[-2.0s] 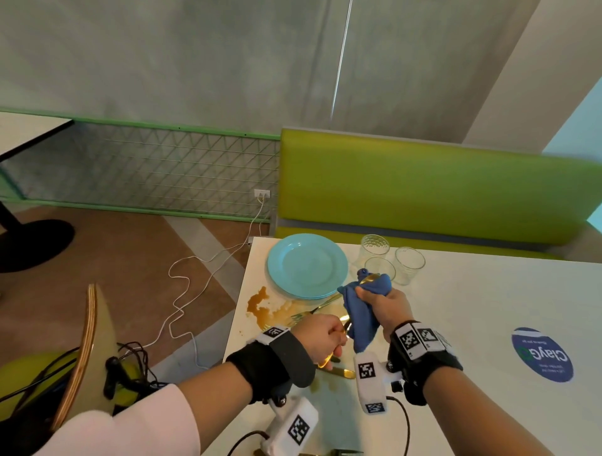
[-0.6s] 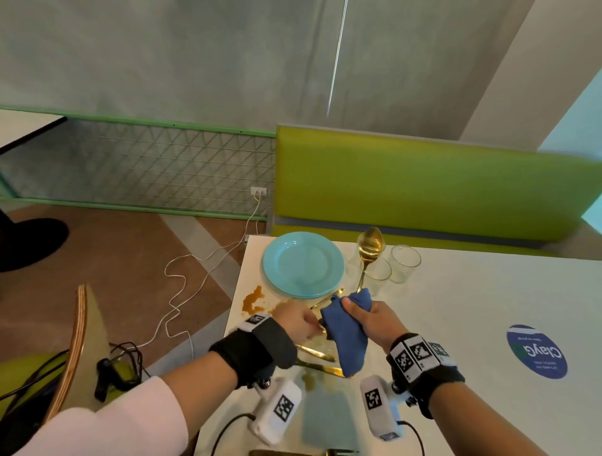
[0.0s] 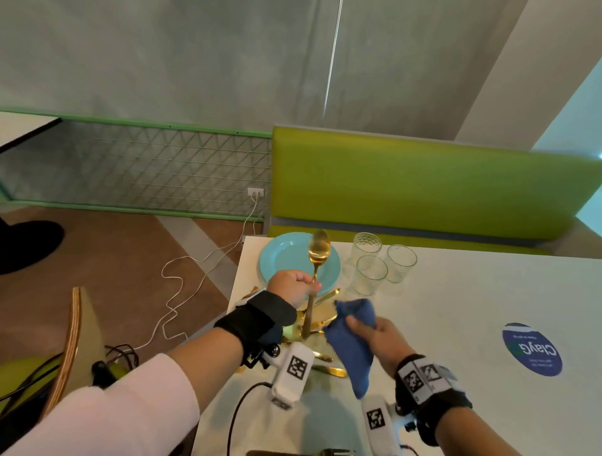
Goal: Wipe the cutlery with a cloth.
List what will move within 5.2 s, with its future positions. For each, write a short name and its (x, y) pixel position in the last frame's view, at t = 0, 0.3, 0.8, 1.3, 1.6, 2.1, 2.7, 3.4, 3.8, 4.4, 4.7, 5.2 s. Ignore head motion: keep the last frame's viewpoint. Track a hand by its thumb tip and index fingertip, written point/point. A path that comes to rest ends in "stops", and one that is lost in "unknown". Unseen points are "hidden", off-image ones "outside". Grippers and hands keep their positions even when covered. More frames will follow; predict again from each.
blue cloth: (353, 340) (344, 302) (355, 319) (405, 347) (403, 353) (408, 355) (432, 374) (348, 336) (328, 333) (359, 322) (382, 293) (352, 305)
gold spoon: (313, 285) (333, 329) (337, 339) (315, 449) outside (327, 441) stops
gold spoon: hidden hidden hidden (323, 332) (323, 332) (323, 332) (323, 332) (324, 303) (314, 287) (328, 303) (340, 302) (358, 296)
left hand: (321, 284)/(316, 283) (328, 314)/(326, 318) (329, 353)/(322, 353) outside/(298, 441) outside/(301, 448) (311, 391)/(306, 385) (319, 325)/(318, 323) (328, 303)/(324, 305) (320, 296)/(315, 296) (316, 295)/(316, 280) (324, 310)/(320, 311) (338, 323)/(346, 327)
right hand: (344, 320)/(342, 324) (333, 306)/(336, 291) (348, 313)/(356, 313) (395, 343)/(409, 345) (393, 349)/(406, 353) (397, 352)/(412, 357) (419, 368)/(435, 372) (348, 316)/(347, 329) (317, 332)/(321, 325) (354, 318)/(353, 310) (379, 283)/(382, 291) (353, 288)/(350, 296)

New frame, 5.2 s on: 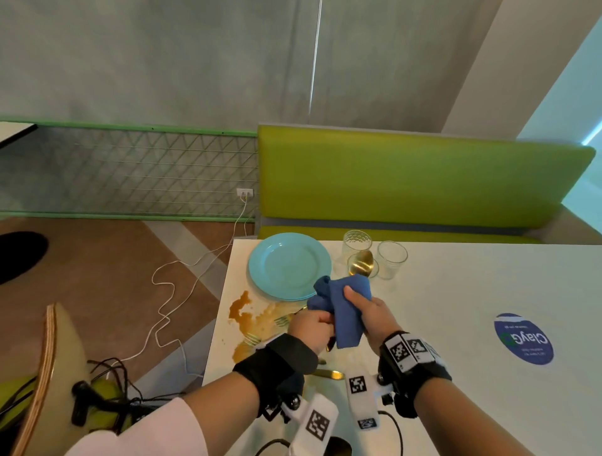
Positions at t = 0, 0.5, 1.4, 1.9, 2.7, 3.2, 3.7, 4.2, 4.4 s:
blue cloth: (342, 307) (341, 314) (333, 358) (397, 369) (387, 365) (412, 371) (396, 355) (337, 314) (345, 311)
gold spoon: (348, 297) (339, 286) (317, 317) outside outside stops
gold fork: (259, 343) (259, 343) (259, 343) (259, 343) (259, 343) (292, 347) (300, 349) (336, 331) (343, 332)
left hand: (330, 325)/(338, 329) (347, 341)/(349, 348) (307, 294)/(311, 298) (297, 432)/(292, 428) (301, 373)/(297, 371) (303, 361)/(297, 357) (292, 343)/(286, 340) (336, 317)/(329, 324) (329, 325)/(330, 328)
right hand: (343, 289)/(340, 297) (334, 301)/(339, 314) (318, 355)/(323, 354) (384, 362)/(396, 359) (374, 355)/(387, 355) (397, 362)/(408, 366) (383, 348)/(397, 341) (337, 310)/(331, 310) (334, 308)/(339, 305)

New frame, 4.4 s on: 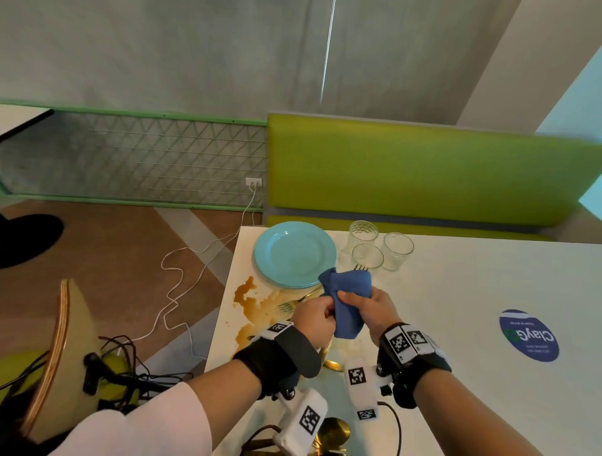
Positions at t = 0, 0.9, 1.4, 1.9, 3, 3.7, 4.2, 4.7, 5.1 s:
blue cloth: (347, 298) (349, 296) (367, 273) (359, 322) (378, 356) (395, 358) (445, 400) (434, 396) (414, 375)
gold fork: (342, 314) (346, 293) (363, 280) (367, 282) (297, 406) (315, 420) stops
gold fork: (302, 299) (302, 299) (302, 299) (302, 299) (302, 299) (302, 299) (337, 269) (327, 300) (344, 291)
left hand: (331, 311)/(332, 314) (338, 292)/(340, 295) (348, 316)/(350, 327) (335, 313)/(333, 314) (293, 410)/(287, 405) (306, 310)/(309, 307) (315, 288)/(316, 290) (319, 310)/(320, 309) (334, 310)/(333, 305)
right hand: (336, 295)/(342, 293) (346, 280)/(341, 284) (371, 256)/(369, 265) (352, 309)/(360, 310) (364, 346)/(376, 342) (382, 346)/(392, 346) (431, 385)/(442, 388) (423, 379)/(431, 380) (405, 358)/(410, 364)

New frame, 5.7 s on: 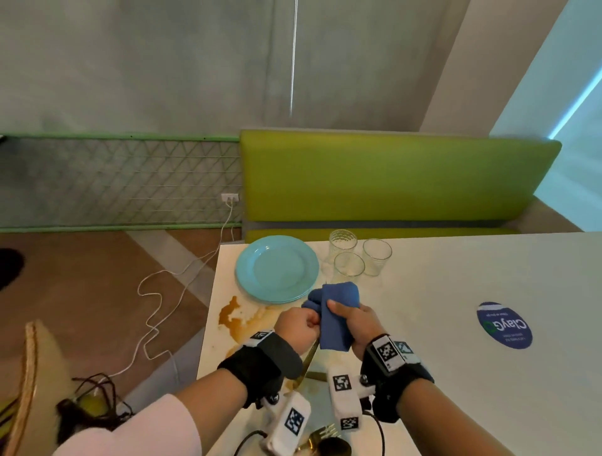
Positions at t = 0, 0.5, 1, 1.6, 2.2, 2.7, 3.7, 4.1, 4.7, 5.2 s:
blue cloth: (336, 313) (340, 297) (336, 309) (336, 312) (317, 333) (330, 338) (377, 366) (372, 376) (411, 376) (435, 396)
gold fork: (318, 338) (319, 322) (321, 340) (308, 299) (302, 296) (285, 284) (287, 418) (294, 453) (308, 443) (308, 443)
gold knife: (306, 328) (306, 328) (306, 328) (306, 328) (306, 328) (306, 328) (306, 328) (306, 328) (306, 328) (319, 324)
left hand: (325, 326)/(320, 330) (315, 317)/(311, 324) (322, 326)/(326, 329) (307, 294)/(304, 296) (307, 291)/(306, 294) (286, 274)/(285, 274) (287, 420)/(282, 423) (294, 455)/(288, 444) (303, 323)/(304, 321) (313, 343)/(305, 336)
right hand: (326, 305)/(330, 309) (334, 287)/(342, 301) (327, 303)/(332, 302) (330, 305)/(331, 300) (301, 332)/(309, 335) (325, 335)/(328, 331) (363, 356)/(377, 354) (356, 364)/(371, 361) (397, 362)/(407, 364) (421, 380)/(431, 381)

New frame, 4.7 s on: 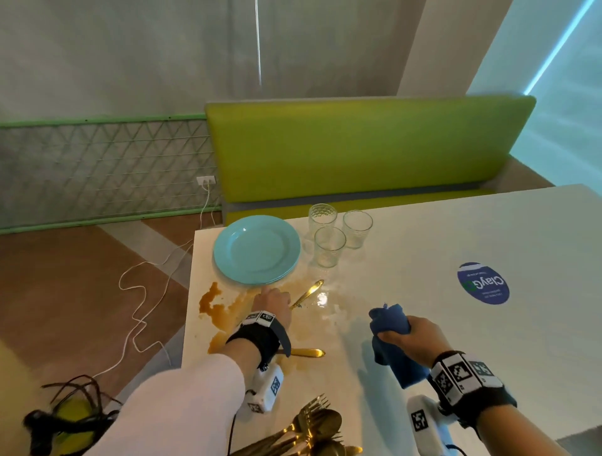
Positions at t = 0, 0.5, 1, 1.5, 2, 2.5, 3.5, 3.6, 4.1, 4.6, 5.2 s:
blue cloth: (395, 343) (419, 358) (393, 341) (306, 306) (325, 314) (360, 284) (394, 249) (368, 255) (320, 282) (336, 315) (400, 369)
gold knife: (295, 304) (304, 298) (297, 289) (287, 271) (283, 266) (301, 265) (326, 250) (331, 247) (327, 236) (327, 267) (349, 296)
left hand: (286, 303)/(287, 300) (298, 321)/(289, 315) (293, 298)/(297, 296) (293, 278)/(293, 275) (293, 263)/(286, 263) (302, 268)/(298, 277) (302, 290)/(303, 297) (307, 286)/(308, 292) (318, 300)/(325, 297) (325, 270)/(321, 270) (355, 292)/(348, 295)
right hand: (381, 331)/(391, 331) (406, 346)/(415, 345) (381, 332)/(393, 323) (296, 290)/(302, 294) (317, 299)/(324, 306) (354, 270)/(359, 273) (421, 235)/(399, 245) (393, 236)/(373, 249) (316, 268)/(319, 271) (327, 305)/(334, 308) (391, 362)/(395, 354)

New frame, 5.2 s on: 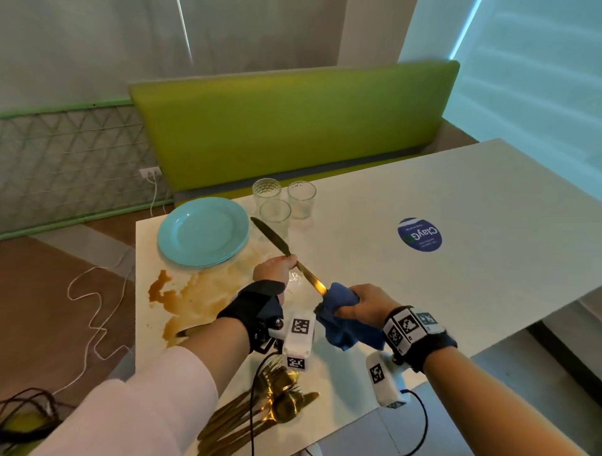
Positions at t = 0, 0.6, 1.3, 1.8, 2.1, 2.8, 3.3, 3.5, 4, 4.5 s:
blue cloth: (344, 317) (387, 314) (385, 310) (363, 297) (347, 292) (316, 278) (264, 253) (272, 228) (250, 252) (255, 260)
gold knife: (292, 259) (321, 341) (315, 355) stops
gold knife: (195, 330) (195, 330) (195, 330) (195, 330) (215, 309) (195, 270) (180, 242) (190, 237) (170, 202) (141, 193)
left hand: (297, 255)/(293, 259) (324, 349)/(312, 344) (287, 333)/(276, 320) (242, 320)/(238, 316) (231, 323)/(230, 322) (234, 290)/(233, 287) (251, 262)/(251, 267) (260, 256)/(260, 257) (232, 238)/(238, 233) (227, 222)/(225, 224)
right hand: (335, 311)/(340, 305) (375, 301)/(386, 305) (374, 297)/(384, 300) (352, 285)/(362, 288) (336, 279)/(346, 280) (309, 260)/(314, 269) (253, 248)/(259, 244) (263, 214)/(273, 217) (238, 239)/(248, 242) (239, 249)/(249, 253)

